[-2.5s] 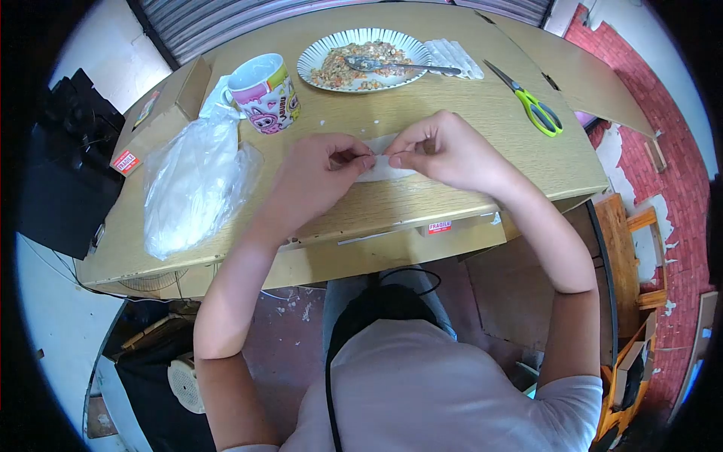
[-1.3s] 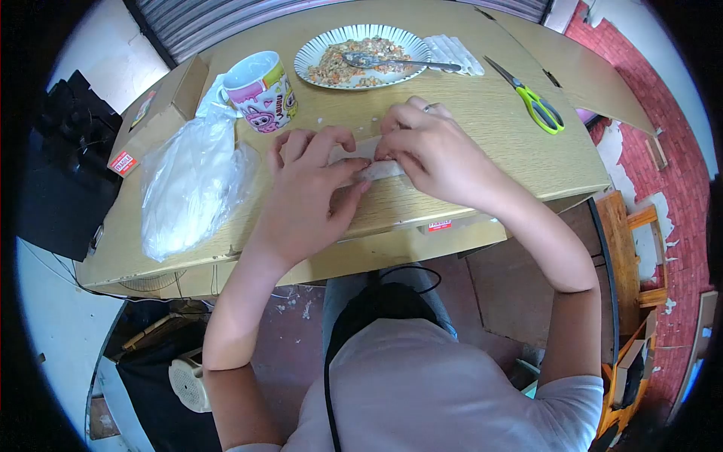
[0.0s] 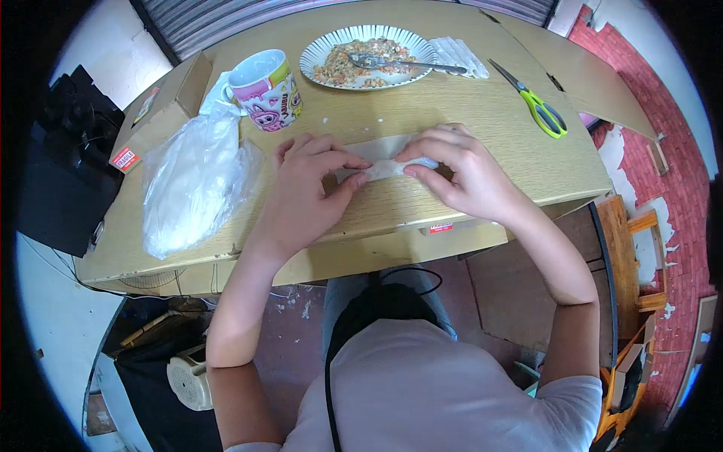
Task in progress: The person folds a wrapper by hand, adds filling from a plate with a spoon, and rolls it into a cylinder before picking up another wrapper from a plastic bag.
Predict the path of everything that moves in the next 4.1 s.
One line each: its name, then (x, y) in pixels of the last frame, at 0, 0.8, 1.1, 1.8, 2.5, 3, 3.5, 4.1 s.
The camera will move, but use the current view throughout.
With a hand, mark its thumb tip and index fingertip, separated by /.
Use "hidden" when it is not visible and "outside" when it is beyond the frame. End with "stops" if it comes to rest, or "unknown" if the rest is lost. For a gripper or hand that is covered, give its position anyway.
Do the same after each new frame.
left hand: (361, 182)/(361, 169) (353, 160)/(351, 152) (353, 161)/(352, 157) (362, 157)/(360, 150) (349, 159)/(355, 142) (346, 186)/(376, 157) (342, 185)/(379, 154) (340, 191)/(379, 155)
right hand: (413, 173)/(405, 162) (410, 154)/(401, 148) (404, 164)/(393, 155) (400, 147)/(392, 145) (395, 177)/(388, 163) (416, 175)/(411, 171) (436, 160)/(428, 154) (440, 180)/(416, 171)

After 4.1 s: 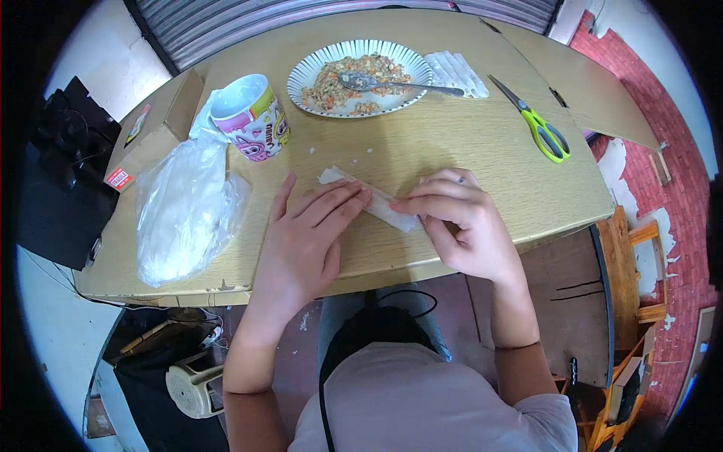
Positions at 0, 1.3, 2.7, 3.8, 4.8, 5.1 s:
left hand: (326, 231)/(366, 193) (329, 234)/(362, 205) (335, 237)/(357, 208) stops
right hand: (431, 219)/(405, 211) (206, 177)/(257, 124) (368, 199)/(356, 172) (195, 146)/(232, 122) (280, 16)/(256, 53) (373, 53)/(327, 91)

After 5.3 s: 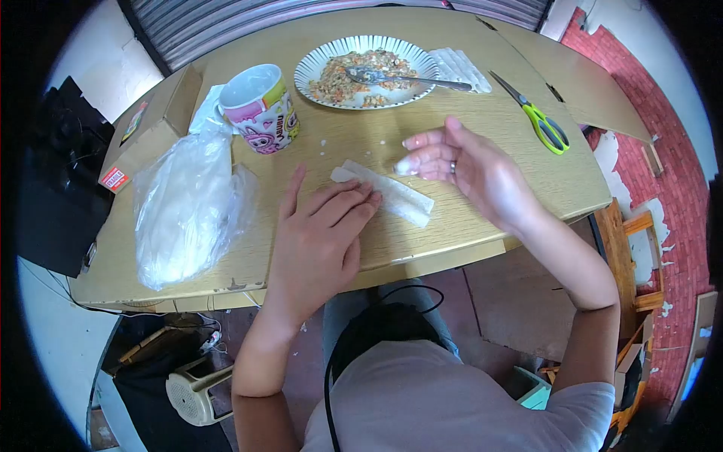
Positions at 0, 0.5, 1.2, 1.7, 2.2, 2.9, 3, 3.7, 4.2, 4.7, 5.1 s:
right hand: (449, 116)/(403, 145) (444, 225)/(426, 196) (446, 257)/(427, 198) (425, 218)/(399, 170) (401, 215)/(374, 167) (374, 184)/(349, 156) (372, 183)/(349, 153) (410, 188)/(383, 167) (440, 217)/(413, 184) (454, 244)/(436, 198) (457, 243)/(435, 189)

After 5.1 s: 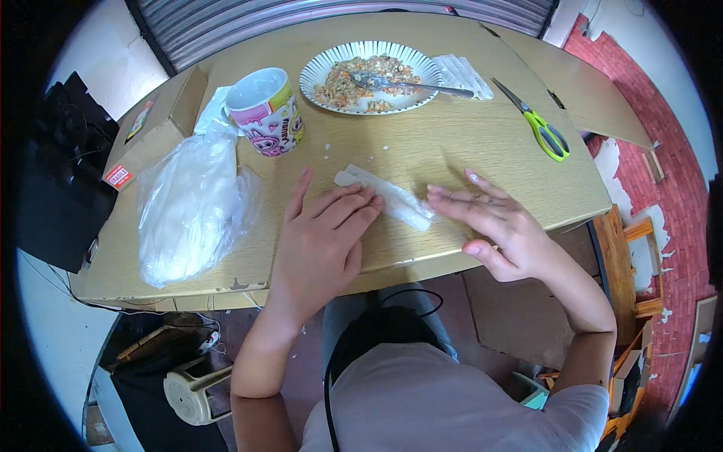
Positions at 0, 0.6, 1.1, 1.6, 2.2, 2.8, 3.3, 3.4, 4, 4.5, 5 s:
right hand: (456, 247)/(436, 194) (396, 202)/(365, 167) (375, 181)/(353, 162) (375, 178)/(359, 156) (420, 209)/(398, 180) (457, 235)/(429, 205) (458, 243)/(436, 202) (454, 234)/(433, 193) (392, 191)/(364, 168) (380, 183)/(355, 162) (416, 210)/(394, 182)

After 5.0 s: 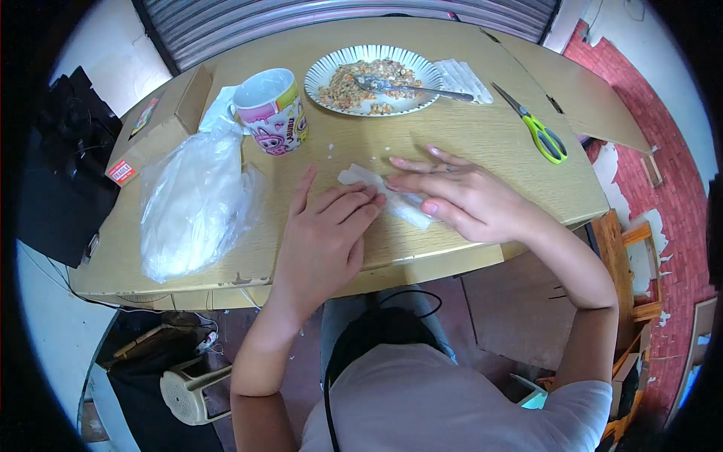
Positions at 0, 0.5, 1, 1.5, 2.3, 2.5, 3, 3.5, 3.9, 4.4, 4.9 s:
white spring roll wrapper: (389, 195) (391, 196) (389, 197) (390, 217) (391, 213) (387, 212) (387, 211) (390, 202) (386, 197) (379, 180) (379, 168)
left hand: (353, 227)/(378, 201) (348, 218)/(380, 199) (357, 197)/(371, 186) (373, 241)/(377, 218) (367, 213)/(364, 210) (365, 210)/(358, 203) (356, 218)/(380, 208) (367, 211)/(372, 198) (365, 199)/(370, 187) (357, 202)/(367, 174) (359, 183)/(361, 164)
right hand: (418, 208)/(395, 181) (441, 226)/(442, 206) (419, 219)/(417, 209) (421, 226)/(419, 215) (424, 209)/(418, 199) (431, 214)/(414, 210) (412, 212)/(411, 204) (411, 195)/(407, 189) (417, 194)/(407, 190) (402, 166)/(394, 158) (400, 172)/(391, 158)

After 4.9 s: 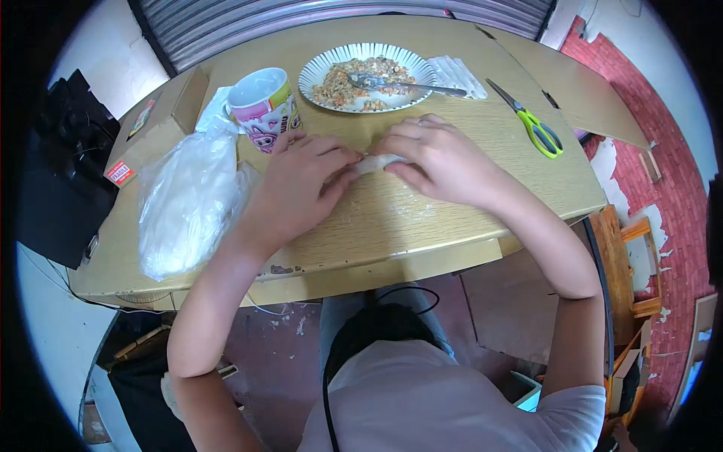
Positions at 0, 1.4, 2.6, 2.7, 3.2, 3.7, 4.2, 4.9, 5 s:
white spring roll wrapper: (372, 164) (477, 80) stops
clear plastic bag of wrappers: (194, 203) (194, 203) (194, 203) (194, 203) (194, 203) (189, 195) (183, 191) stops
left hand: (351, 179)/(353, 161) (376, 180)/(384, 152) (372, 179)/(379, 155) (375, 179)/(380, 155) (316, 196)/(321, 177) (214, 214)/(212, 198) (186, 196)/(179, 185) (152, 242)/(168, 223) (162, 242)/(172, 212)
right hand: (393, 167)/(383, 154) (473, 76)/(479, 75) (474, 71)/(468, 66) (473, 69)/(468, 64) (486, 43)/(482, 35) (486, 21)/(484, 11) (221, 181)/(220, 167) (210, 229)/(203, 222) (214, 208)/(210, 200)

